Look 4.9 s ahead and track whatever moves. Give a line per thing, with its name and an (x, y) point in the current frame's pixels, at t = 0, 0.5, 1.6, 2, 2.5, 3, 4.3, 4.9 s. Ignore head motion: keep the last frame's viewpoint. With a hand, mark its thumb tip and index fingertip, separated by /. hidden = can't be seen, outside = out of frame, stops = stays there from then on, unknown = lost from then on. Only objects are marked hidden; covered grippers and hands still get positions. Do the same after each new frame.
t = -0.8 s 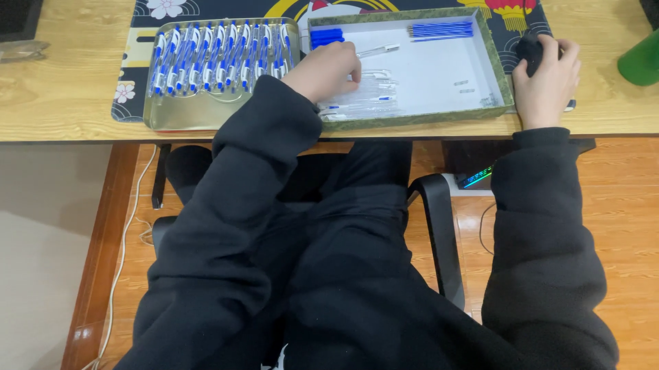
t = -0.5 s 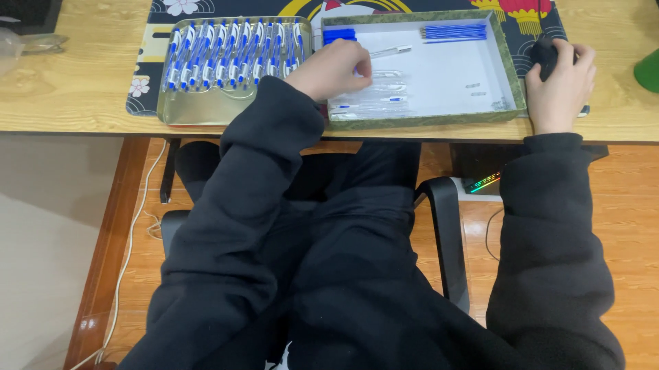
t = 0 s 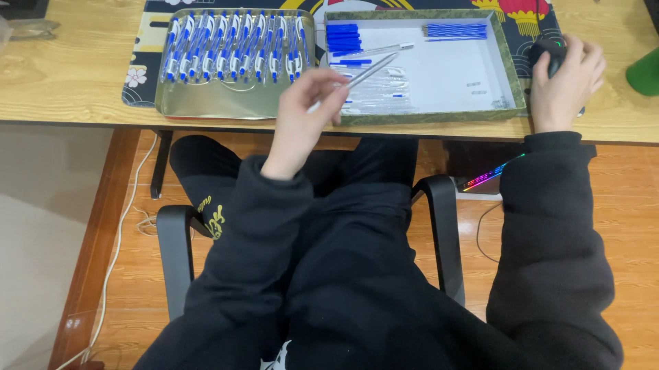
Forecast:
clear pen barrel with white clip: (355, 79) (333, 130) (348, 149) (348, 150) (346, 152) (344, 152) (337, 154) (333, 155)
small metal spring: (473, 83) (472, 84) (370, 137) (366, 140) (364, 140) (363, 140) hidden hidden
left hand: (344, 91)/(346, 81) (323, 131)/(331, 123) (353, 152)/(366, 134) (351, 156)/(363, 136) (349, 158)/(361, 139) (347, 156)/(358, 137) (343, 160)/(345, 134) (336, 161)/(343, 139)
right hand: (548, 55)/(561, 39) (473, 75)/(474, 80) (379, 138)/(370, 134) (375, 143)/(367, 140) (374, 142)/(367, 139) (370, 142)/(365, 140) (542, 48)/(555, 35) (447, 50)/(450, 51)

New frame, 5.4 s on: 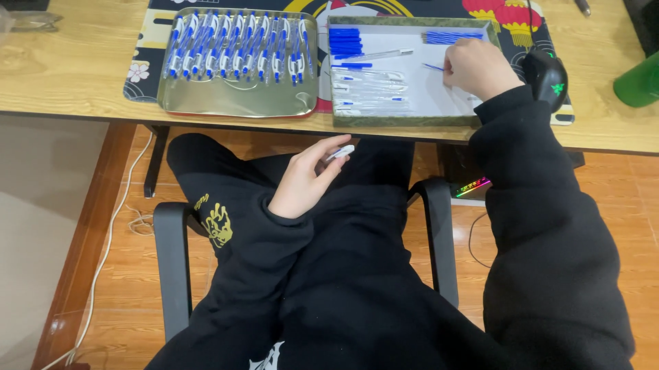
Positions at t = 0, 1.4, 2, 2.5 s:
clear pen barrel with white clip: (338, 154) (325, 155) (320, 153) (317, 151)
thin blue ink refill: (441, 69) (366, 139) hidden hidden
left hand: (342, 159)/(350, 138) (339, 154)/(341, 143) (335, 151)/(335, 141) (331, 150)/(333, 142)
right hand: (450, 71)/(453, 71) (360, 142)/(357, 138) (351, 59)/(356, 65) (359, 59)/(354, 58)

